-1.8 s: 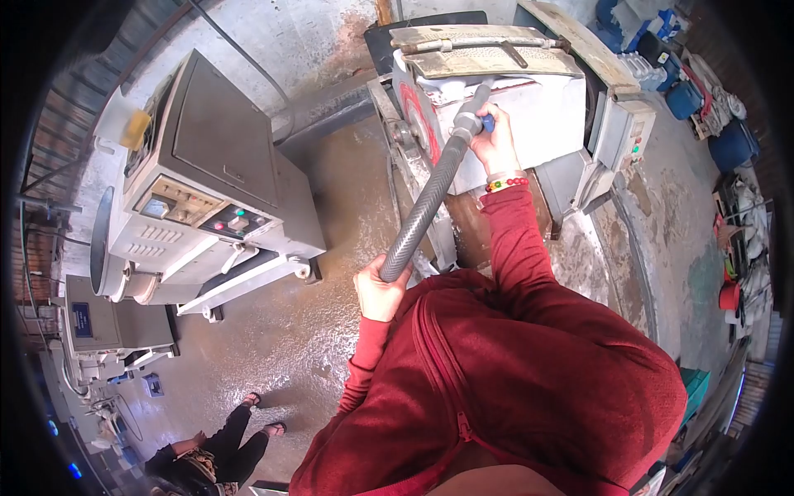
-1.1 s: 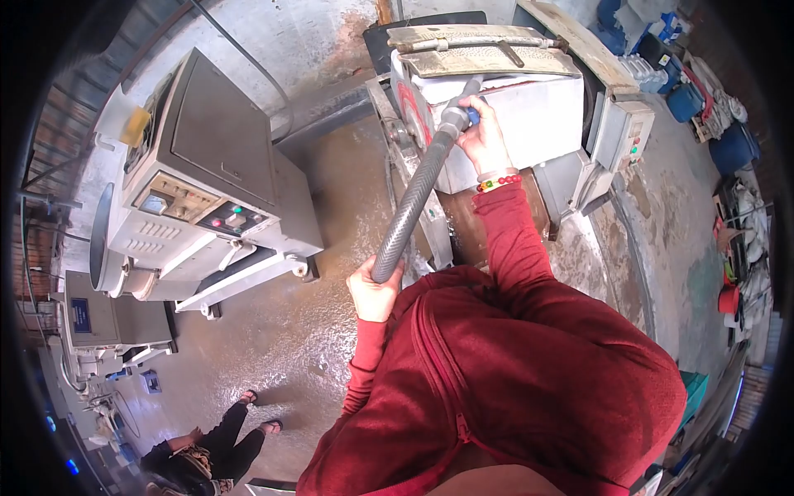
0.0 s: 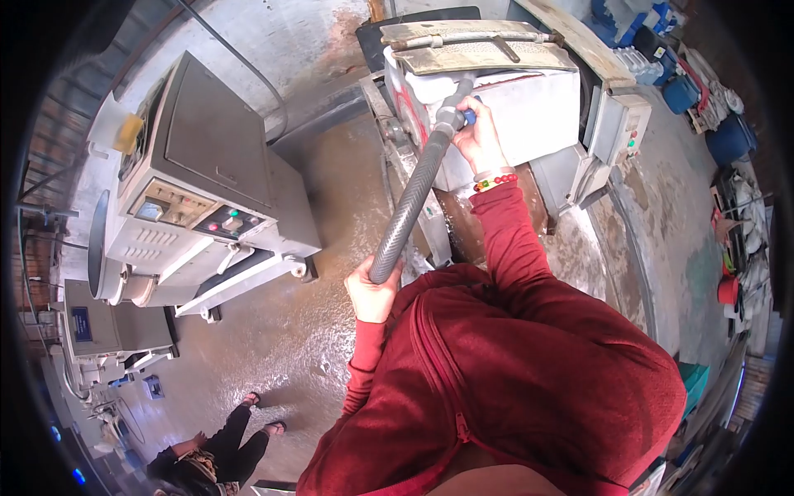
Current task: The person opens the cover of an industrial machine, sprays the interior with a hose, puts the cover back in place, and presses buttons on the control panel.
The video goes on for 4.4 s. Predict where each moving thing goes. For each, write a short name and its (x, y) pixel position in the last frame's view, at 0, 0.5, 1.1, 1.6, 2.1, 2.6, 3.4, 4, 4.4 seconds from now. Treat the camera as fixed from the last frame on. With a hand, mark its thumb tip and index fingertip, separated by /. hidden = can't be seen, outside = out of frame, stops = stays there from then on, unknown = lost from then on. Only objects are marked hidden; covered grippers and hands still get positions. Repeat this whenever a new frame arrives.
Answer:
gray hose with blue valve: (418, 191) (414, 196) (429, 203) (412, 209) (431, 204) (401, 210) (427, 199) (444, 207) (438, 207)
left hand: (397, 262)/(392, 262) (399, 271)/(392, 269) (412, 276)/(406, 277) (404, 284)/(399, 285) (411, 275)/(405, 279) (392, 282)/(386, 284) (407, 271)/(400, 270) (426, 276)/(420, 271) (420, 279)/(412, 280)
right hand: (463, 104)/(464, 101) (455, 107)/(455, 104) (472, 111)/(469, 109) (440, 115)/(435, 110) (465, 114)/(461, 107) (424, 115)/(418, 109) (473, 113)/(478, 105) (476, 116)/(470, 104) (463, 116)/(452, 105)

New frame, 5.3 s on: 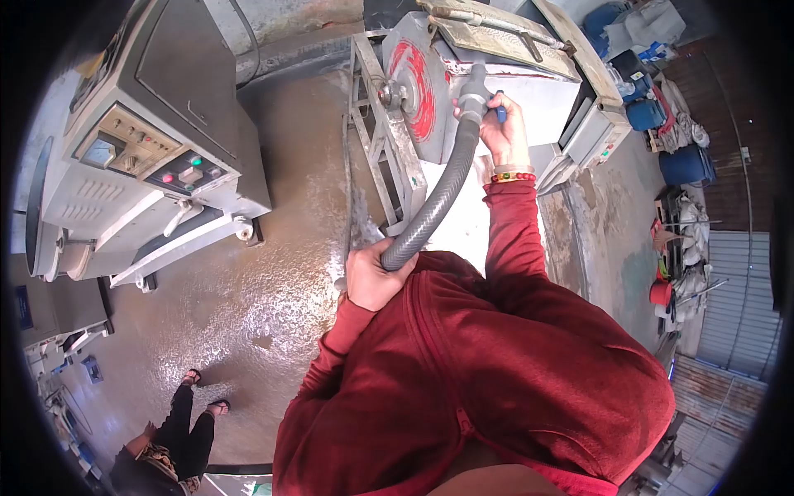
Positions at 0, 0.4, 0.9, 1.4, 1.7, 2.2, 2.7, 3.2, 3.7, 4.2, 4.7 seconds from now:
gray hose with blue valve: (448, 190) (447, 192) (466, 190) (483, 188) (478, 189) (478, 192) (473, 190) (476, 190) (473, 193) (473, 191) (480, 190)
left hand: (415, 253)/(405, 250) (414, 257)/(407, 251) (433, 257)/(424, 258) (448, 256)/(442, 252) (448, 258)/(443, 254) (445, 259)/(440, 256) (442, 260)/(436, 256) (448, 258)/(439, 256) (447, 261)/(438, 261) (445, 259)/(436, 259) (451, 257)/(442, 257)
right hand: (491, 102)/(479, 93) (490, 104)/(483, 96) (511, 106)/(507, 100) (522, 107)/(518, 104) (515, 106)/(501, 94) (519, 110)/(504, 96) (514, 107)/(506, 99) (513, 104)/(510, 102) (512, 107)/(497, 95) (510, 106)/(495, 92) (520, 110)/(507, 96)

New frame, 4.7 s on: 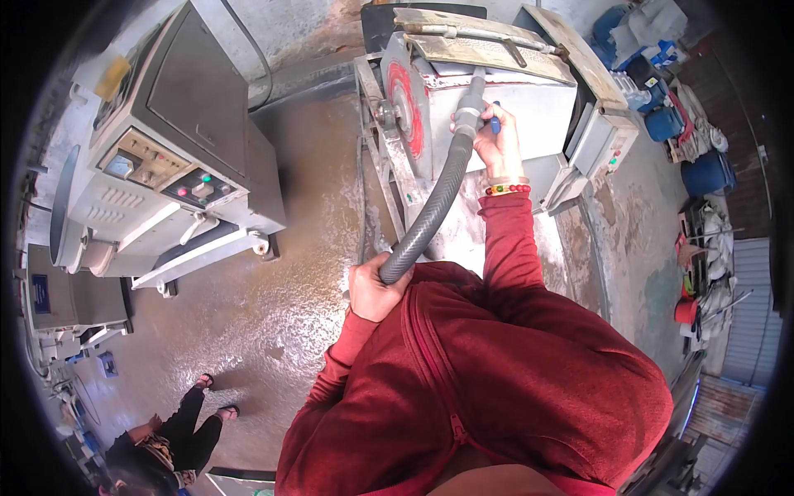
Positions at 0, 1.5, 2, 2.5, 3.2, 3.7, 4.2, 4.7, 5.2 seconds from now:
gray hose with blue valve: (442, 198) (438, 200) (449, 196) (435, 200) (452, 202) (466, 205) (431, 209) (421, 211) (395, 206)
left hand: (410, 266)/(402, 266) (416, 269)/(406, 274) (420, 264)/(412, 264) (411, 274)/(405, 272) (423, 270)/(414, 273) (433, 269)/(423, 272) (410, 281)/(403, 280) (397, 282)/(388, 283) (358, 271)/(349, 273)
right hand: (486, 115)/(474, 103) (471, 110)/(457, 99) (484, 110)/(478, 107) (467, 111)/(454, 100) (492, 120)/(479, 106) (509, 124)/(497, 110) (458, 113)/(449, 107) (445, 109)/(428, 101) (437, 110)/(429, 104)

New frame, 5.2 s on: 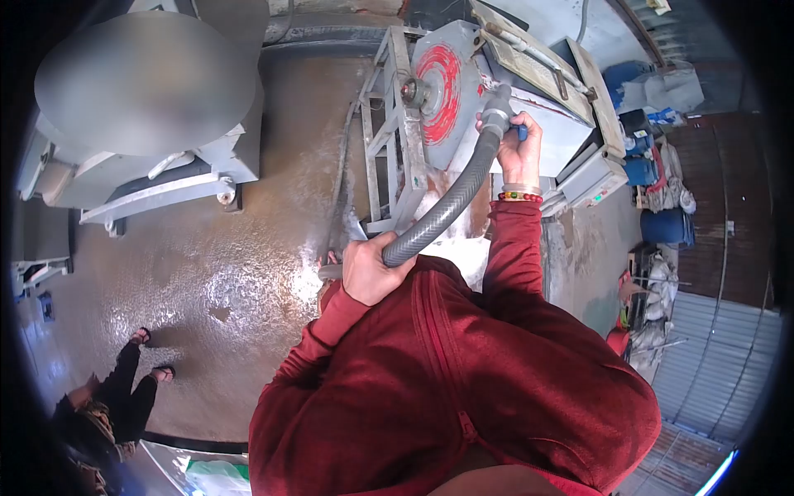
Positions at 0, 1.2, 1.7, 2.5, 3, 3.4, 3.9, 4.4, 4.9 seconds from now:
gray hose with blue valve: (459, 196) (450, 186) (461, 178) (462, 154) (483, 135) (490, 113) (446, 100) (413, 80) (386, 90)
left hand: (413, 254)/(399, 254) (414, 256)/(401, 260) (453, 245)/(430, 201) (449, 200)/(437, 155) (478, 170)/(464, 129) (474, 142)/(465, 103) (441, 127)/(433, 88) (397, 109)/(400, 72) (377, 120)/(380, 80)
right hand: (514, 118)/(504, 108) (522, 123)/(519, 120) (516, 115)/(509, 112) (526, 185)/(510, 169) (459, 360)/(450, 361) (441, 358)/(435, 358) (395, 351)/(387, 349) (407, 328)/(404, 326) (383, 336)/(377, 335)

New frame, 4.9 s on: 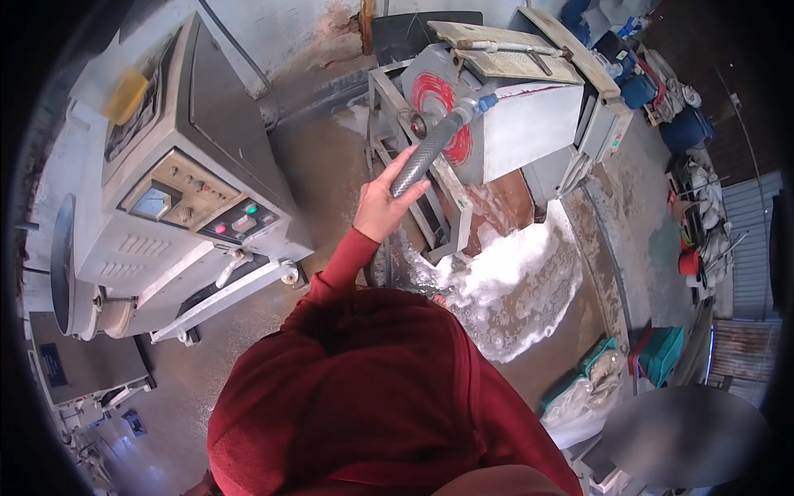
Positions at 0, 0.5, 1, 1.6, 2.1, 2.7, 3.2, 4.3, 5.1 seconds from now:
gray hose with blue valve: (422, 157) (424, 159) (417, 163) (428, 166) (438, 159) (437, 162) (443, 161) (474, 153) (485, 153)
left hand: (427, 186)/(412, 150) (430, 187)/(417, 151) (424, 186)/(412, 151) (430, 193)/(418, 156) (434, 196)/(421, 159) (439, 192)/(427, 154) (446, 191)/(434, 154) (472, 183)/(455, 171) (489, 185)/(458, 170)
right hand: (481, 347)/(475, 348) (488, 339)/(486, 337) (476, 351)/(474, 351) (474, 343)/(472, 343) (472, 351)/(467, 353) (481, 343)/(477, 343) (478, 346)/(474, 345) (448, 374)/(443, 373) (509, 303)/(505, 304)

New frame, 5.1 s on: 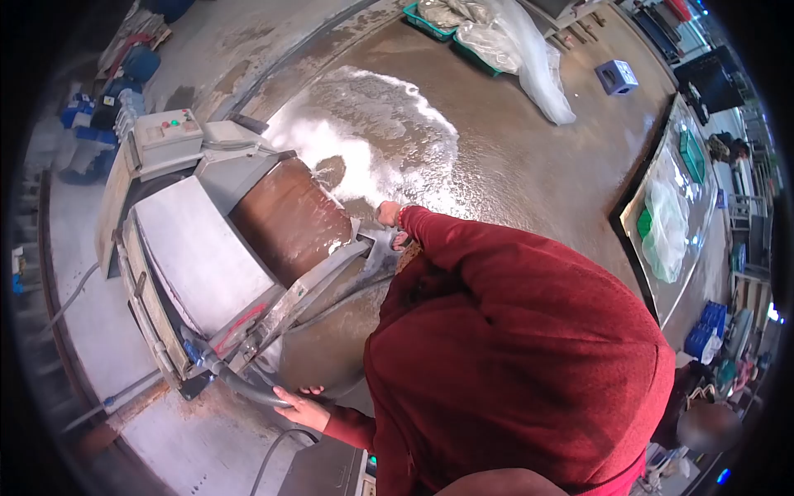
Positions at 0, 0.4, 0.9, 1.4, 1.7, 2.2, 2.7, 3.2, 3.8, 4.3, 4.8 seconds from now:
right hand: (381, 217)/(383, 217) (442, 204)/(445, 206) (420, 209)/(424, 208) (402, 206)/(404, 206) (390, 206)/(393, 206) (423, 196)/(427, 202) (407, 204)/(405, 206) (412, 199)/(413, 204) (400, 202)/(404, 203) (398, 201)/(401, 201) (389, 210)/(387, 210)

